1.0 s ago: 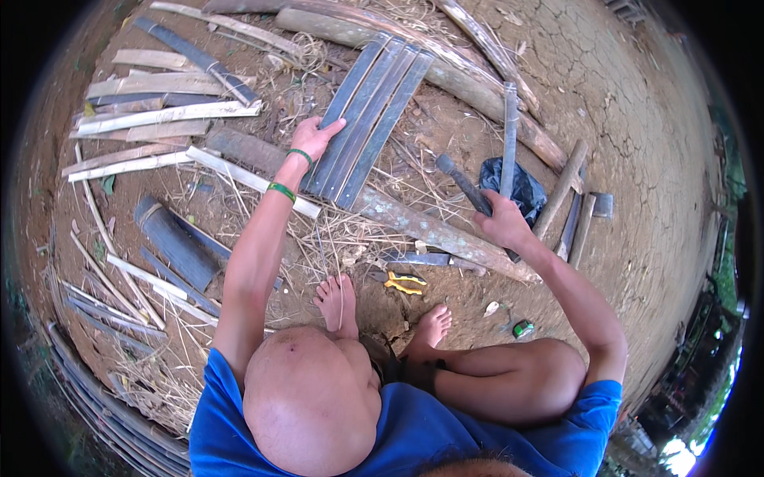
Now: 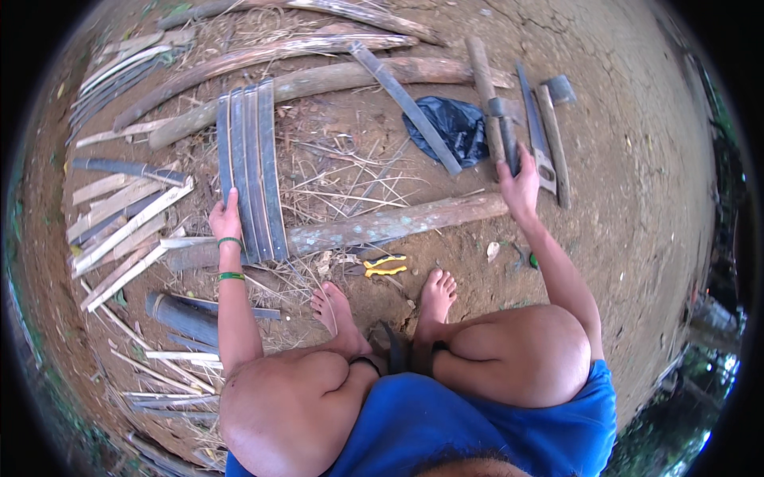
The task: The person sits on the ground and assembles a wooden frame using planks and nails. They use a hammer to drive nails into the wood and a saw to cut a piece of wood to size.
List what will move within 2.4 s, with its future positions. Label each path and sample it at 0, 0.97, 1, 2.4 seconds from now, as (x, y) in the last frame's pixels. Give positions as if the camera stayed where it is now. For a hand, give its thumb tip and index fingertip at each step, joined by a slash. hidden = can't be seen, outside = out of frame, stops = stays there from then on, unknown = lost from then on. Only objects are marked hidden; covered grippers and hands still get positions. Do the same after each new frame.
hammer with dark handle: (507, 137) (528, 169) stops
gray bamboo strip: (408, 109) (408, 109) (408, 109) (468, 98)
short thick wooden stick: (486, 98) (452, 117) (423, 129) (343, 150)
left hand: (233, 186)/(237, 204) (331, 198)/(324, 185) (331, 196)/(326, 183) (356, 173)/(334, 157)
right hand: (503, 161)/(521, 142) (438, 161)/(437, 144) (421, 171)/(419, 151) (471, 118)/(490, 104)

